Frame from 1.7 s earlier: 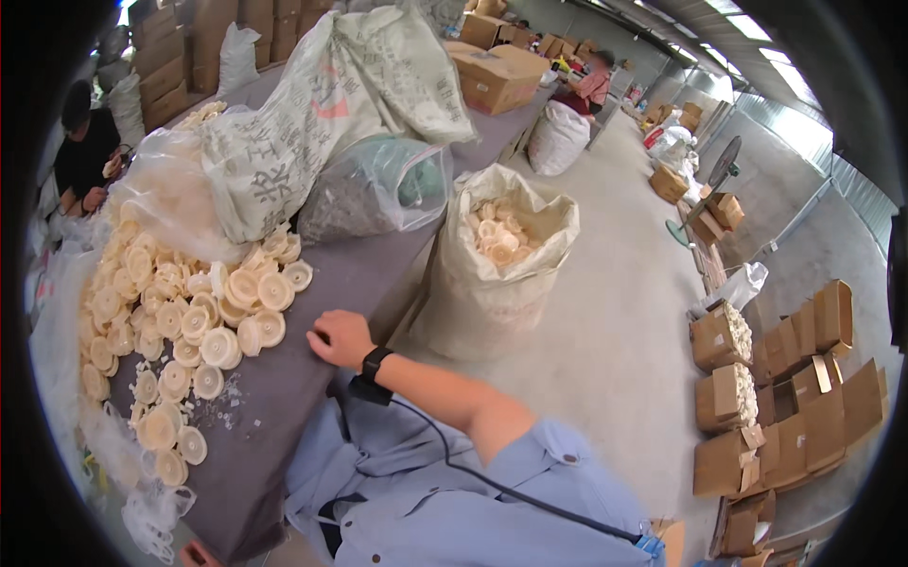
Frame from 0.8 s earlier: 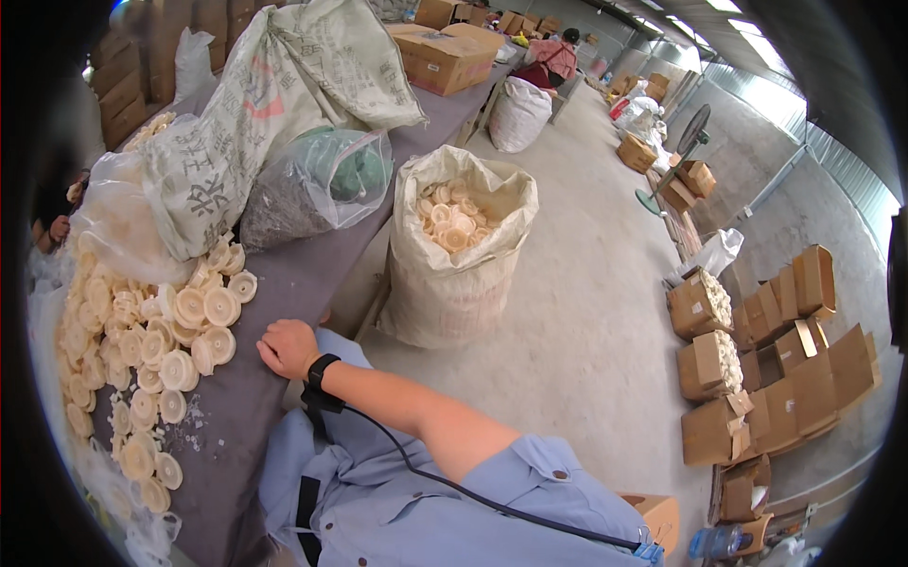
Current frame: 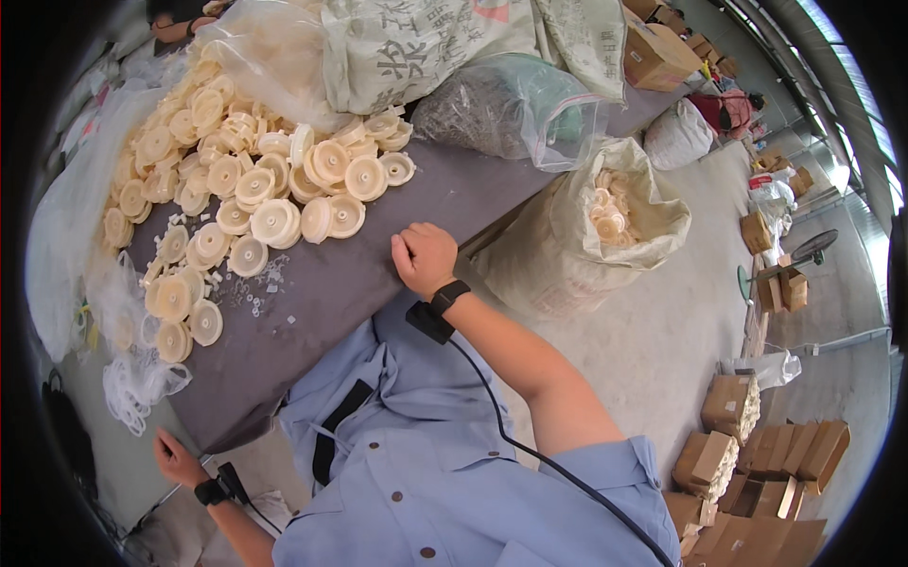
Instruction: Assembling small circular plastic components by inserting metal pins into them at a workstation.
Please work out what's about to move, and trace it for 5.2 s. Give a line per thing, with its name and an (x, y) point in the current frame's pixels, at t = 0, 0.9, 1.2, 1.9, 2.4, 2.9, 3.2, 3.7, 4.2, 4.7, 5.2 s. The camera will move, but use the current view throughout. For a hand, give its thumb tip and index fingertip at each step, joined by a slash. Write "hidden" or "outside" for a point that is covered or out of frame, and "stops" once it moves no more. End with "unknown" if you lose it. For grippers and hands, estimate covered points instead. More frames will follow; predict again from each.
left hand: (161, 429)/(163, 432) (165, 433)/(172, 440) (167, 430)/(177, 440) (166, 424)/(177, 433) (165, 425)/(175, 430) (163, 427)/(174, 433) (168, 441)/(180, 446) (355, 383)/(357, 369) (387, 355)/(383, 353) (381, 363)/(377, 355) (387, 364)/(377, 358)
right hand: (394, 239)/(406, 250) (400, 246)/(415, 257) (411, 237)/(424, 249) (410, 237)/(422, 244) (410, 238)/(423, 249) (427, 308)/(427, 309) (374, 327)/(374, 314) (387, 319)/(398, 328) (385, 324)/(394, 333) stops

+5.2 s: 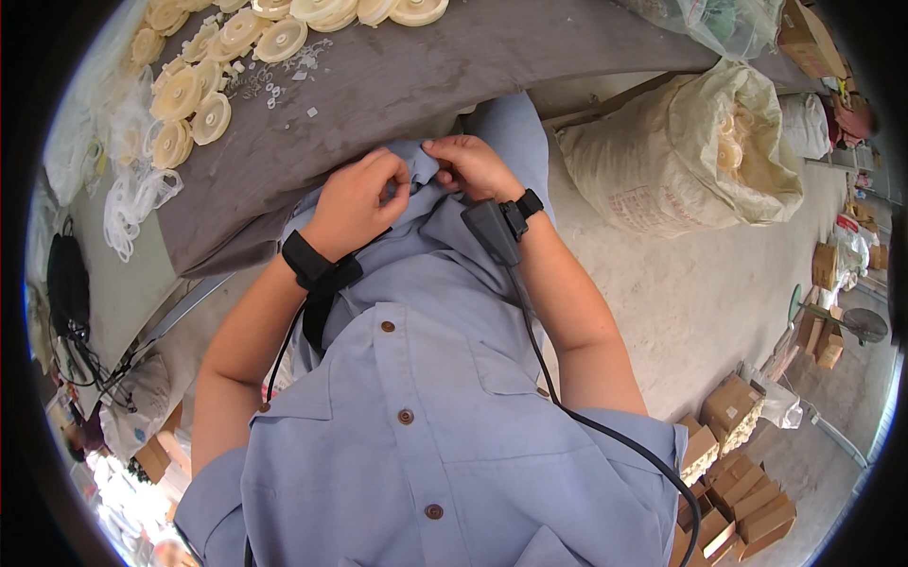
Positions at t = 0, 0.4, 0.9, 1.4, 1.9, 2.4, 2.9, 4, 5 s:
left hand: (410, 193)/(398, 182) (409, 186)/(400, 182) (403, 177)/(401, 171) (312, 235)/(316, 225) (344, 210)/(348, 195) (345, 213)/(345, 191) (325, 247)/(338, 234) (200, 166)/(193, 157) (148, 109)/(140, 111)
right hand: (424, 141)/(424, 160) (423, 137)/(427, 158) (414, 148)/(415, 168) (422, 147)/(429, 160) (420, 147)/(427, 139) (391, 178)/(398, 173) (364, 188)/(366, 181) (272, 100)/(268, 81) (275, 62)/(279, 50)

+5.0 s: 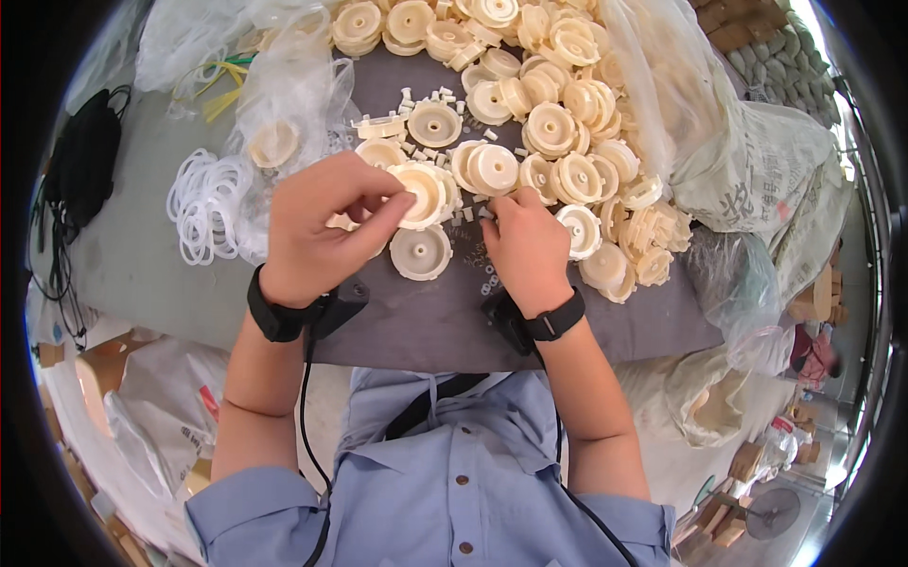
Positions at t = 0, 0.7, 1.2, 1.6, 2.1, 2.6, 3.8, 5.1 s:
small white plastic pin: hidden hidden (547, 261) (529, 265) (526, 263) (511, 256) (499, 247) (511, 249)
left hand: (394, 197)/(389, 194) (412, 205)/(405, 201) (255, 152)/(257, 139) (270, 200)/(268, 189) (283, 230)/(281, 218) (452, 233)/(462, 223) (487, 260)/(496, 239) (479, 250)/(495, 233)
right hand: (486, 220)/(496, 212) (485, 219)/(495, 211) (561, 263)/(554, 255) (545, 265)/(535, 261) (540, 263)/(533, 255) (521, 255)/(517, 249) (500, 256)/(496, 236) (524, 254)/(513, 244)

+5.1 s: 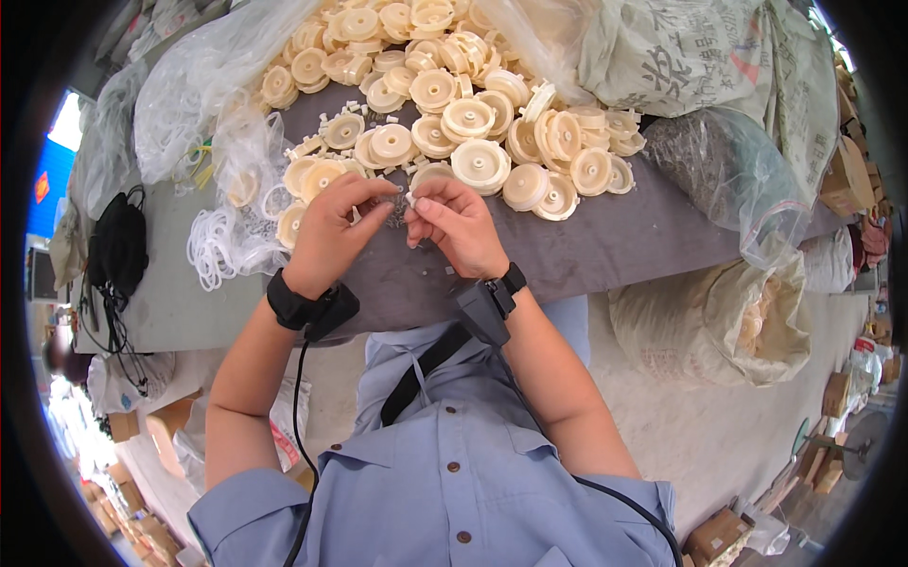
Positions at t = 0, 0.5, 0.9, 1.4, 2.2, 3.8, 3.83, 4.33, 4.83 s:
cream plastic disc: (342, 130) (342, 130) (342, 130) (332, 124) (385, 288) (438, 333) (437, 342) (437, 367) (445, 373)
small white plastic pin: (411, 200) (407, 197) (415, 191) (414, 192) (391, 291) hidden hidden hidden hidden
small metal spring: (404, 196) (400, 191) (410, 188) (411, 188) (390, 287) hidden hidden hidden hidden
tiny clear washer: hidden hidden hidden hidden hidden (431, 305) (431, 318) (433, 347) (443, 350)
left hand: (384, 210)/(392, 191) (381, 206)/(389, 180) (333, 119)/(335, 104) (320, 115)/(313, 111) (364, 310)/(357, 305) (422, 307)/(421, 299) (421, 319)/(420, 312) (413, 359)/(424, 348) (426, 385)/(433, 359)
right hand: (422, 200)/(414, 196) (421, 196)/(412, 189) (426, 193)/(420, 186) (424, 197)/(419, 190) (400, 291)/(411, 266) (448, 336)/(447, 322) (448, 338)/(445, 326) (451, 356)/(444, 346) (457, 368)/(450, 357)

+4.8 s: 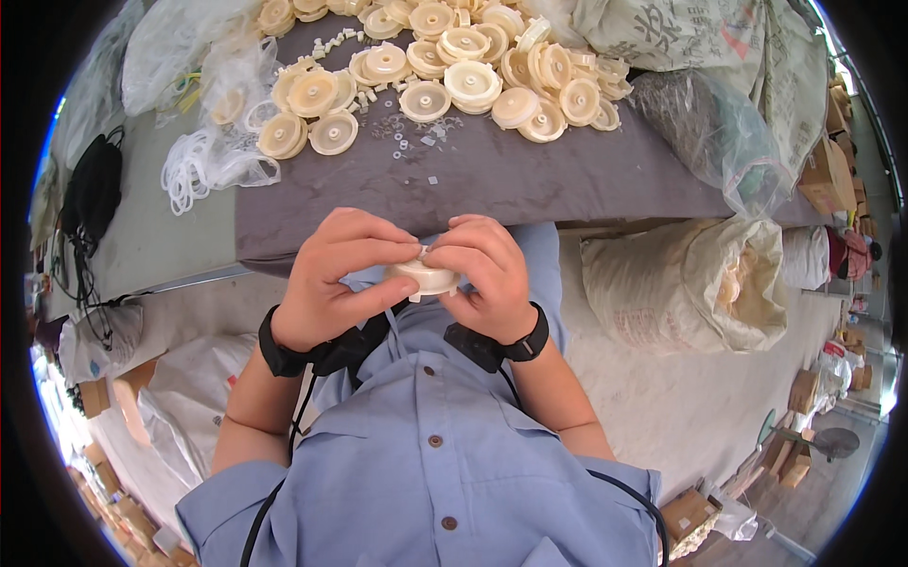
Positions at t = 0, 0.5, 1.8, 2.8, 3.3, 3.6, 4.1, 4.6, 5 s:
cream plastic disc: (424, 275) (411, 246) hidden hidden hidden hidden hidden hidden hidden
cream plastic disc: (386, 61) (386, 61) (386, 61) (386, 61) (386, 61) (386, 61) (386, 61) (380, 64) (418, 174)
small white plastic pin: hidden hidden hidden (428, 183) (438, 182) (442, 181) (443, 180) (450, 176) (430, 184)
small metal spring: hidden hidden hidden hidden (425, 179) (435, 179) (438, 176) (446, 171) (428, 180)
left hand: (403, 288)/(413, 255) (396, 259)/(397, 233) (350, 109)/(355, 98) (377, 155)/(389, 142) (411, 187)/(424, 173) (415, 187)/(434, 159) (406, 133)/(429, 103) (380, 92)/(386, 48) (381, 176)/(400, 161)
right hand: (436, 277)/(432, 254) (419, 256)/(425, 230) (413, 212)/(413, 202) (437, 188)/(428, 175) (451, 186)/(438, 175) (451, 184)/(439, 172) (455, 185)/(447, 173) (460, 183)/(455, 172) (438, 195)/(434, 179)

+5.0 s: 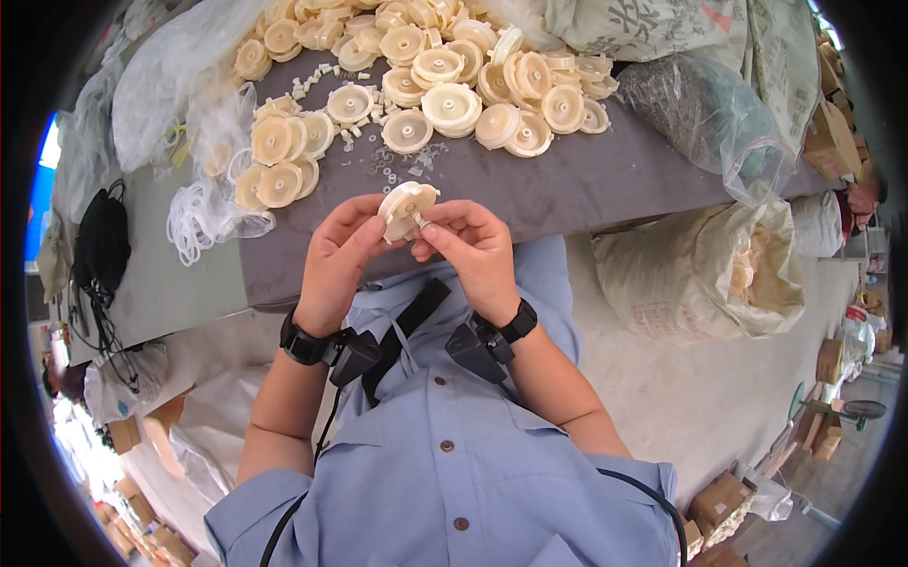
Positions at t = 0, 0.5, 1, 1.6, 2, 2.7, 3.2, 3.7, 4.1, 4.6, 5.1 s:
cream plastic disc: (407, 210) (413, 237) (421, 254) (422, 258) (415, 239) (413, 234) (414, 243) (423, 258) (405, 232) (414, 228) (424, 253)
small white plastic pin: (420, 220) (417, 247) (419, 262) (421, 263) (419, 247) (417, 251) (418, 253) (423, 263) (412, 245) (419, 241) (423, 256)
small metal spring: (417, 215) (414, 243) (416, 250) (419, 259) (416, 243) (414, 248) (416, 249) (422, 260) (409, 241) (417, 237) (422, 253)
left hand: (371, 218)/(389, 199) (379, 239)/(394, 222) (391, 265)/(402, 243) (390, 261)/(406, 246) (401, 258)/(403, 227) (395, 257)/(396, 226) (401, 270)/(401, 238) (401, 276)/(408, 240) (384, 249)/(391, 219) (398, 253)/(399, 220) (403, 274)/(409, 237)
right hand: (429, 229)/(424, 214) (426, 254)/(422, 240) (423, 265)/(429, 233) (421, 268)/(424, 238) (418, 257)/(429, 205) (426, 263)/(420, 246) (430, 255)/(437, 228) (423, 268)/(423, 237) (429, 250)/(439, 203) (423, 252)/(422, 236) (427, 260)/(427, 230)

